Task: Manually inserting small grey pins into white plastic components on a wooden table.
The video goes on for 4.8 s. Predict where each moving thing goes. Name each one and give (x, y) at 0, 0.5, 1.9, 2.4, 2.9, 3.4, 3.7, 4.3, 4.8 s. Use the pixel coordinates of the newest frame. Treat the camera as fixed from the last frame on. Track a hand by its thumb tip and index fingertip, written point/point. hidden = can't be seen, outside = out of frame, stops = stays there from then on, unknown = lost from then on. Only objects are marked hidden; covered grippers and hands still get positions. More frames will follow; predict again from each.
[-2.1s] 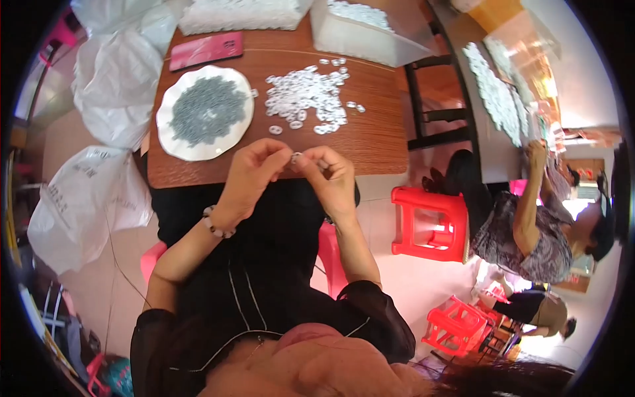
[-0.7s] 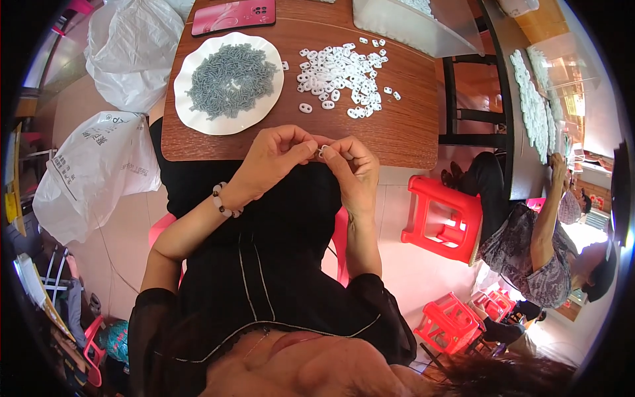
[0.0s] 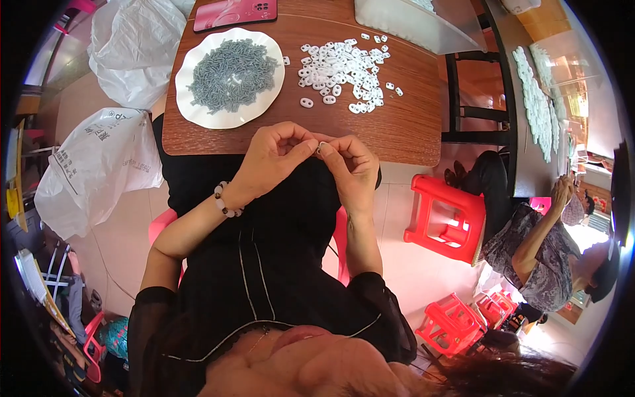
left hand: (314, 145)/(316, 147) (312, 142)/(316, 147) (299, 133)/(311, 146) (309, 142)/(313, 151) (311, 140)/(314, 148) (300, 129)/(309, 142) (312, 140)/(314, 144) stops

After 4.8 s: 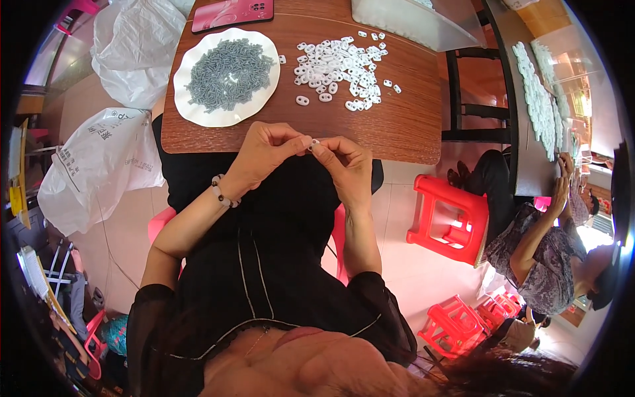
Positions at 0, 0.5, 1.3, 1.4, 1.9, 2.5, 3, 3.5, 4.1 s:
white two-hole plastic piece: (314, 145) (317, 139) (353, 121) (352, 122) (350, 123) (333, 129) (332, 130) (333, 135) (326, 140)
white two-hole plastic piece: (325, 97) (325, 97) (327, 96) (327, 98) (327, 109) (318, 127) stops
left hand: (307, 141)/(309, 145) (297, 129)/(306, 135) (325, 100)/(325, 90) (326, 98)/(325, 90) (324, 105)/(327, 108) (315, 124)/(320, 122) (311, 127)/(319, 123) (307, 119)/(317, 120) (307, 122)/(316, 123)
right hand: (316, 146)/(314, 148) (319, 143)/(318, 144) (356, 125)/(350, 123) (355, 125)/(349, 123) (353, 126)/(347, 126) (338, 132)/(332, 133) (334, 133)/(331, 134) (336, 138)/(334, 141) (328, 143)/(328, 146)

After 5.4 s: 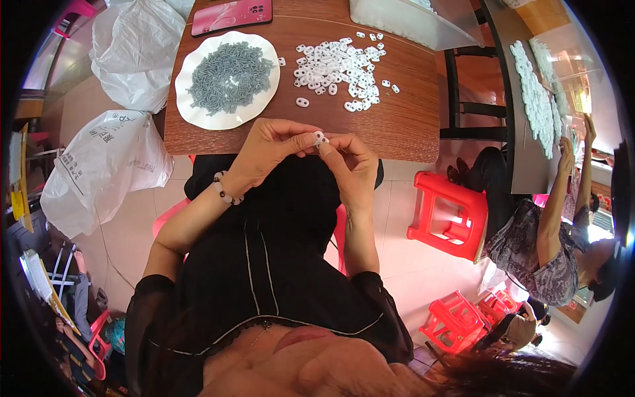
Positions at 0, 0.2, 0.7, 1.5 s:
white two-hole plastic piece: (321, 143) (323, 145) (323, 147) (322, 160)
white two-hole plastic piece: (319, 136) (321, 138) (321, 141) (321, 152)
left hand: (312, 136)/(319, 132) (313, 140)/(320, 137) (313, 140)/(320, 139) (313, 151)/(317, 155)
right hand: (325, 146)/(326, 147) (325, 149)/(327, 139) (320, 153)/(327, 135) (318, 166)/(312, 136)

